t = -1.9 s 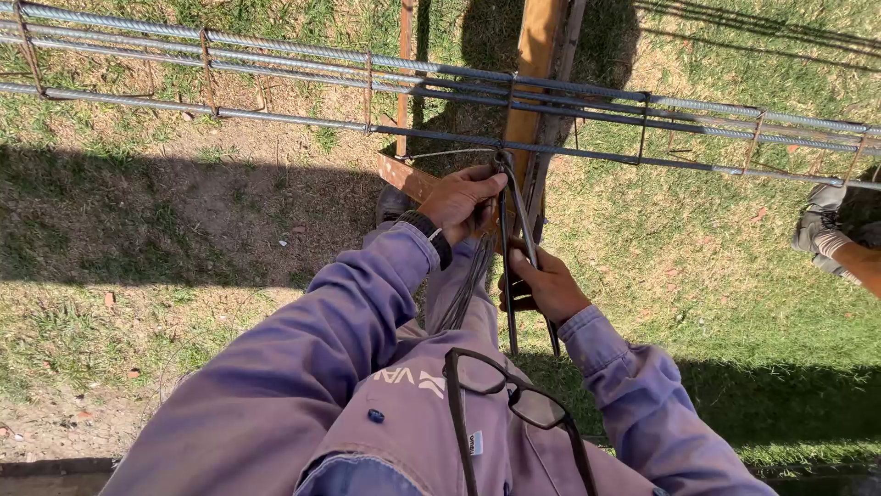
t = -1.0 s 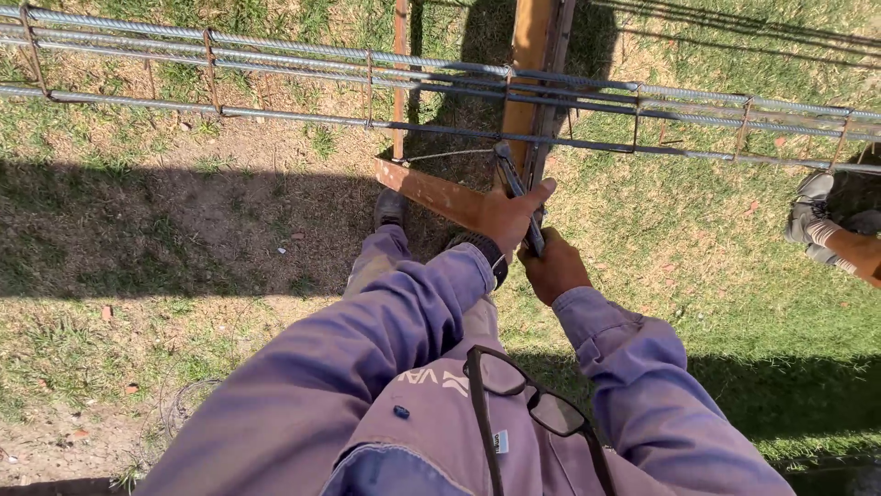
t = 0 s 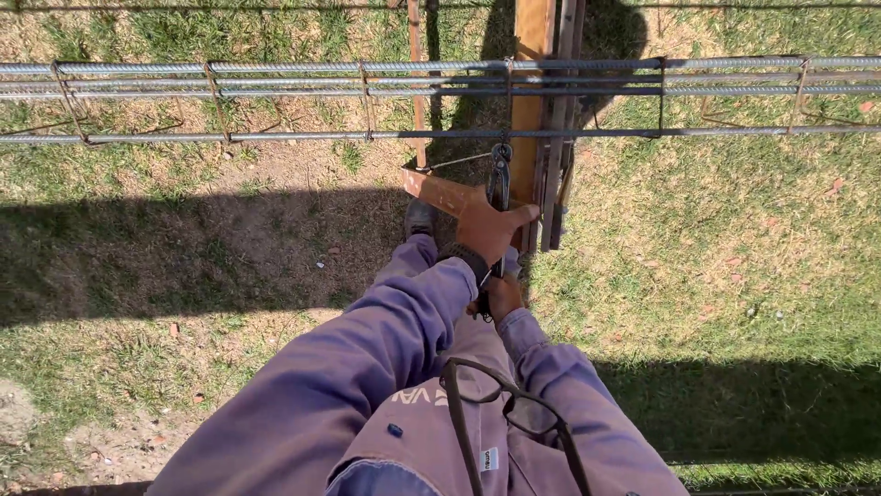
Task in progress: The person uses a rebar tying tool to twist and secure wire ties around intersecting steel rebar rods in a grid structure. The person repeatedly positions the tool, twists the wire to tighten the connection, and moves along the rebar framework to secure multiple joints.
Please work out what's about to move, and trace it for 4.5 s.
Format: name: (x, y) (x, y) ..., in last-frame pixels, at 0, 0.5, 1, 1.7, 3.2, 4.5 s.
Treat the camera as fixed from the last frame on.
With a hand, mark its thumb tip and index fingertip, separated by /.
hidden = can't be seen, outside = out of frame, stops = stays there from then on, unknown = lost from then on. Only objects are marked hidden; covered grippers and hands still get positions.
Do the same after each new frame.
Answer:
long-handled steel tying pincers: (496, 223) (512, 238) (518, 224) (523, 243) (538, 244) outside
bundle of dark tie wires: (494, 227) (511, 255) (523, 250) (528, 266) (550, 266) (591, 214)
left hand: (538, 206)/(476, 177) (529, 209)/(537, 228) (539, 208)/(532, 238) (555, 203)/(541, 232) (566, 203)/(565, 236) (611, 235)/(602, 248)
right hand: (471, 279)/(478, 285) (488, 312)/(497, 307) (495, 313)/(526, 295) (512, 312)/(521, 317) (532, 325)/(579, 296) outside

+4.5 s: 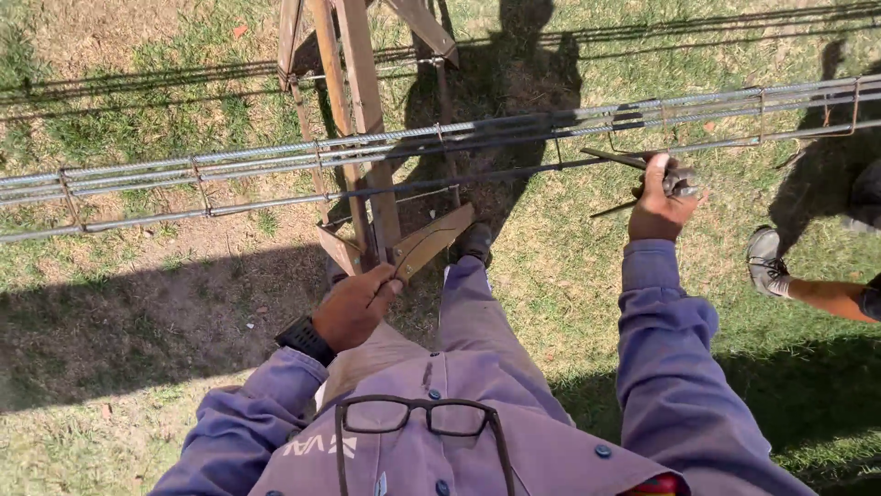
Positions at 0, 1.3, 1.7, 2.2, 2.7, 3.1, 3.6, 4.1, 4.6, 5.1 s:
long-handled steel tying pincers: (644, 179) (556, 160) stops
bundle of dark tie wires: (381, 262) (434, 336) (449, 319) hidden hidden hidden hidden hidden hidden (458, 222)
single thin tie wire: (424, 237) (486, 315) (485, 282) (433, 216) (431, 209) (427, 190) (438, 181) (450, 172) (443, 173) (446, 188)
left hand: (398, 278)/(400, 288) (460, 334)/(460, 325) (465, 309)/(457, 304) (445, 262)/(450, 258) (433, 246)/(443, 238) (432, 210)/(422, 200) (446, 195)/(434, 188) (432, 158)/(430, 156) (442, 191)/(437, 182) (446, 192)/(438, 188)
right hand: (667, 156)/(675, 161) (517, 308)/(514, 321) (501, 250)/(506, 256) (442, 166)/(444, 168) (435, 170)/(442, 179) (435, 169)/(437, 174) (435, 168)/(443, 175) (437, 165)/(449, 164) (446, 155)/(459, 160) (457, 199)/(463, 211)

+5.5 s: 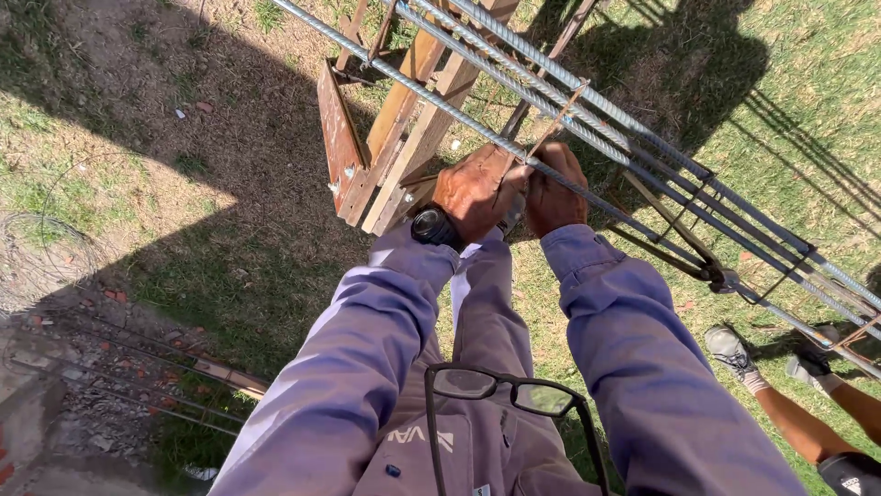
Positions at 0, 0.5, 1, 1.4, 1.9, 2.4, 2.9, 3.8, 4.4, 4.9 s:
bundle of dark tie wires: (511, 209) (503, 215) hidden hidden hidden hidden (493, 214) (487, 196) (512, 180) (505, 163)
left hand: (525, 174)/(510, 163) (526, 176)/(522, 152) (542, 182)/(517, 169) (532, 164)/(517, 153) (524, 170)/(515, 154) (524, 171)/(519, 145) (523, 174)/(515, 161) (506, 183)/(501, 164) (527, 179)/(507, 164) (505, 172)/(492, 171)
right hand: (533, 162)/(536, 163) (573, 158)/(572, 165) (541, 142)/(547, 144) (536, 144)/(542, 139) (537, 132)/(547, 125) (537, 137)/(544, 139) (547, 164)/(546, 151) (520, 164)/(535, 157) (522, 146)/(523, 139) (520, 161)/(517, 155)

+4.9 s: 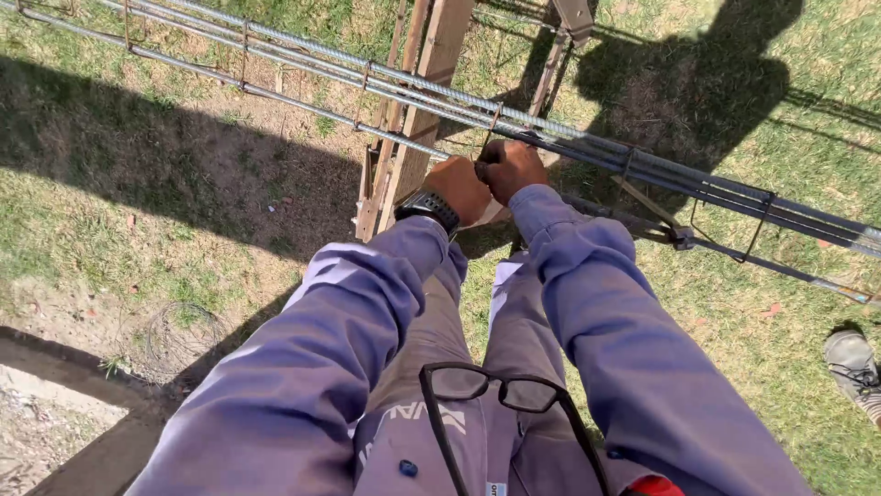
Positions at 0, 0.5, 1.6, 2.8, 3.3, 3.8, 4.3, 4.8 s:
long-handled steel tying pincers: (640, 218) (640, 218) (755, 294) (487, 268) (476, 271) (474, 271) (473, 256) (471, 238)
bundle of dark tie wires: (478, 179) (447, 230) (442, 232) (444, 236) (440, 233) (439, 233) (440, 222) (477, 207)
single thin tie wire: (482, 163) (472, 174) (459, 161) (482, 170) stops
left hand: (479, 185)/(470, 187) (472, 185)/(458, 189) (478, 182)/(469, 191) (475, 187)/(479, 196) (472, 186)/(472, 195) (473, 184)/(466, 192) (473, 189)/(464, 192) (502, 201)/(464, 189)
right hand: (482, 172)/(482, 169) (475, 169)/(487, 170) (831, 287)/(815, 269) (473, 257)/(473, 249) (466, 264)/(460, 261) (467, 251)/(456, 260) (444, 289)/(454, 291) (470, 278)/(476, 263)

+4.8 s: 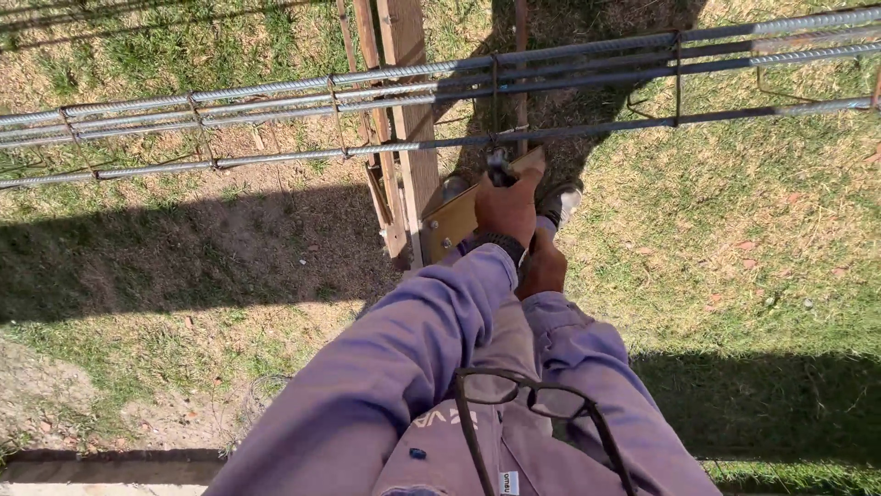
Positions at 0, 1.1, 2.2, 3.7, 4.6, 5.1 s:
long-handled steel tying pincers: (509, 220) (495, 244) (524, 253) (530, 290) (607, 283) (702, 279)
bundle of dark tie wires: (504, 186) (493, 239) (524, 247) (519, 299) (534, 285) (606, 299)
left hand: (529, 169)/(481, 173) (524, 200)/(504, 226) (548, 183)/(530, 216) (549, 275)/(542, 281) (555, 258)/(550, 276) (619, 259)/(622, 275)
right hand: (525, 263)/(525, 245) (470, 332)/(488, 332) (531, 329)/(544, 310) (541, 324)/(558, 340) (608, 309)/(627, 320) (764, 340)/(784, 319)

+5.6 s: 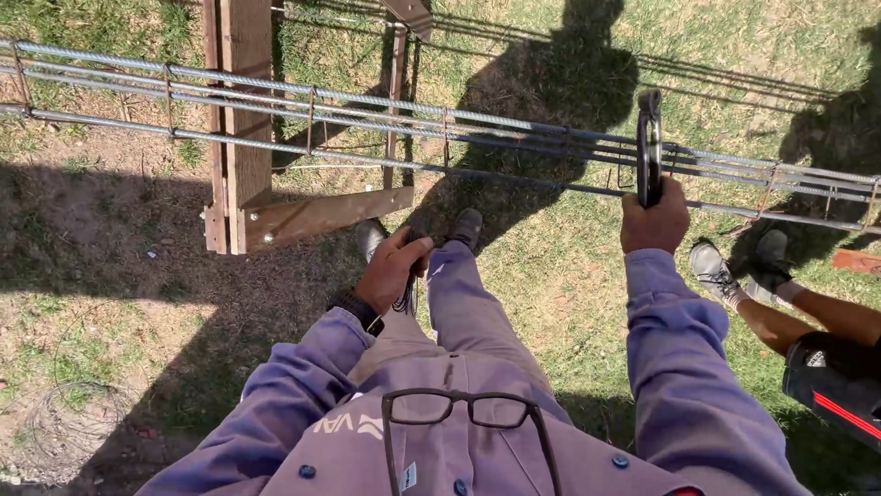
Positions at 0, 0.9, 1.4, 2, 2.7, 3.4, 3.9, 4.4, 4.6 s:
long-handled steel tying pincers: (650, 158) (626, 169) stops
bundle of dark tie wires: (409, 273) (447, 223) (446, 212) (482, 215) (383, 332) (311, 357) (394, 278) (367, 262) (368, 259)
single thin tie wire: hidden (470, 231) (487, 225) (510, 187) (471, 319) (427, 344) (424, 273) (412, 209) (409, 207)
left hand: (423, 237)/(431, 246) (461, 225)/(471, 186) (464, 178)/(462, 187) (442, 178)/(457, 189) (405, 334)/(408, 332) (322, 358)/(326, 348) (417, 279)/(423, 271) (379, 248)/(383, 241) (378, 249)/(381, 244)
right hand: (626, 193)/(646, 182) (485, 238)/(481, 251) (505, 248)/(501, 237) (578, 199)/(572, 208) (542, 302)/(525, 303) (537, 347)/(543, 340) (440, 274)/(441, 268) (449, 180)/(445, 171) (442, 178)/(437, 169)

